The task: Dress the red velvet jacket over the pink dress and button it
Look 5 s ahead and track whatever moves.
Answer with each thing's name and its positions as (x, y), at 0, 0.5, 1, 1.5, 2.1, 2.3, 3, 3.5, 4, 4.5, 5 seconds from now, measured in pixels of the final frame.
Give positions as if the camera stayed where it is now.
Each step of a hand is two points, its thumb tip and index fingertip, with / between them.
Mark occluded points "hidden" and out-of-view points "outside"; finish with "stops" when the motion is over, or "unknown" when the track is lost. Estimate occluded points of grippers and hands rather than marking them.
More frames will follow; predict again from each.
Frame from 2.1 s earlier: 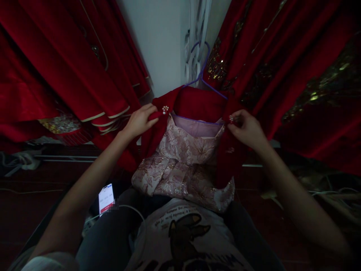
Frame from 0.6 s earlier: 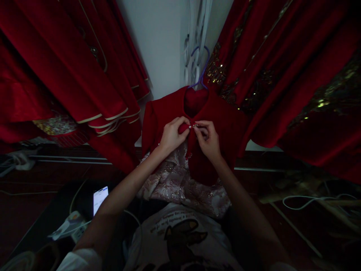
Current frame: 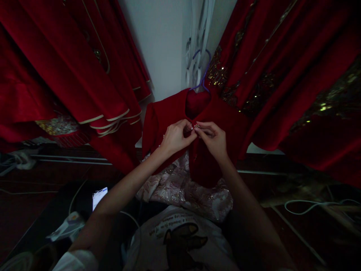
red velvet jacket: (196, 134) (196, 133) (197, 133) (198, 134) (194, 135) (193, 134) (190, 133) (189, 133) (191, 133) stops
left hand: (194, 132)/(192, 131) (194, 133)/(193, 133) (193, 128)/(188, 126) (192, 133)/(194, 131) (171, 143)/(166, 136) (170, 143)/(166, 136) (171, 142)/(169, 136) (169, 140)/(169, 137) (164, 148)/(165, 144) (165, 165)/(167, 159) (172, 165)/(175, 163)
right hand: (197, 130)/(197, 124) (197, 132)/(198, 125) (189, 140)/(200, 120) (218, 143)/(223, 126) (184, 156)/(182, 143) (178, 145)/(176, 136) (176, 139)/(170, 133) (172, 139)/(168, 134) (181, 151)/(180, 147) (182, 163)/(181, 157) (184, 168)/(183, 163)

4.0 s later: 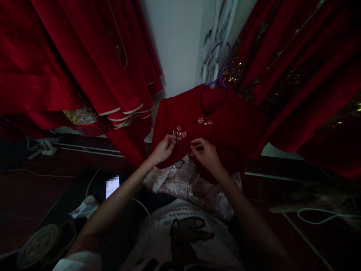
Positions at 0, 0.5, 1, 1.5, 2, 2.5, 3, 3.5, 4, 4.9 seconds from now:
red velvet jacket: (203, 129) (203, 131) (204, 131) (204, 130) (203, 130) (204, 131) (204, 131) (204, 130) (204, 132) (210, 131)
left hand: (175, 143)/(177, 139) (175, 159)/(177, 154) (182, 160)/(185, 158) (186, 159)/(185, 158) (184, 159)/(182, 158) (179, 152)/(177, 150) (185, 159)/(184, 158) (187, 158)/(185, 158) (183, 133)/(183, 133) (207, 125)/(206, 121)
right hand: (192, 147)/(191, 143) (192, 159)/(191, 153) (194, 163)/(193, 159) (190, 157)/(186, 156) (189, 157)/(187, 156) (202, 158)/(202, 152) (191, 160)/(191, 158) (190, 159)/(190, 158) (198, 164)/(200, 161) (222, 170)/(220, 167)

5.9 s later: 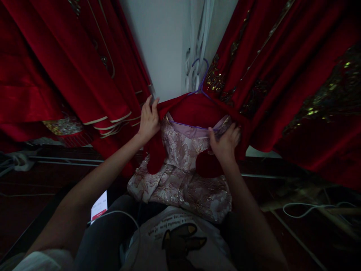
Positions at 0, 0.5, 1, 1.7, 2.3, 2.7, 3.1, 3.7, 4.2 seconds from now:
red velvet jacket: (195, 113) (194, 114) (147, 154) stops
purple clothes hanger: (200, 92) (200, 92) (200, 92) (200, 92) (200, 92) (197, 99) (193, 101) (197, 101) (199, 97)
left hand: (160, 119)/(163, 101) (157, 106)/(157, 112) unknown
right hand: (206, 130)/(229, 124) (234, 110)/(237, 114) (244, 114)/(244, 117) (233, 116)/(231, 116) (234, 152)/(233, 154) (251, 135)/(251, 136) (256, 139)/(257, 139) (245, 115)/(244, 114) (232, 112)/(232, 109)

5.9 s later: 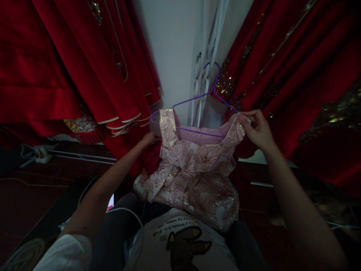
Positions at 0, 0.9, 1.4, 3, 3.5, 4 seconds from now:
red velvet jacket: hidden (173, 129) (173, 123) (198, 114) (202, 114) (205, 116)
purple clothes hanger: (209, 101) (217, 103) (208, 99) stops
right hand: (239, 119)/(242, 116) (245, 115)/(243, 114) (221, 115)/(223, 121) unknown

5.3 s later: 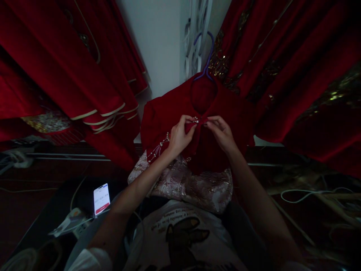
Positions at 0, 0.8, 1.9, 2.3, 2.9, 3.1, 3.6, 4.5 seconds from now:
left hand: (195, 125)/(194, 120) (198, 124)/(195, 123) (199, 124)/(199, 125) (199, 120)/(194, 117) (184, 152)/(185, 152) (166, 141)/(165, 140) (171, 136)/(169, 136) (172, 139)/(172, 135)
right hand: (207, 124)/(208, 120) (201, 120)/(204, 119) (202, 124)/(204, 117) (195, 131)/(200, 112) (228, 143)/(229, 132) (217, 149)/(218, 135) (179, 141)/(177, 137) (176, 136)/(172, 133)

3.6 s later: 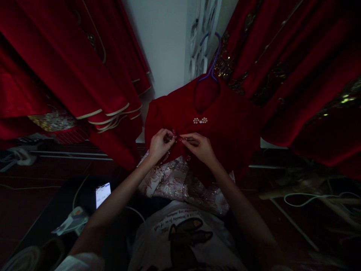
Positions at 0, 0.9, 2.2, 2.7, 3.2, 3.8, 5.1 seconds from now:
left hand: (175, 137)/(172, 136) (176, 140)/(176, 135) (170, 151)/(163, 136) (171, 160)/(168, 155) (175, 158)/(177, 155) (176, 158)/(178, 155) (180, 157)/(177, 155)
right hand: (183, 142)/(181, 138) (180, 137)/(176, 134) (186, 158)/(185, 152) (189, 162)/(188, 156) (182, 157)/(178, 154) (182, 157)/(179, 156) (183, 157)/(182, 157)

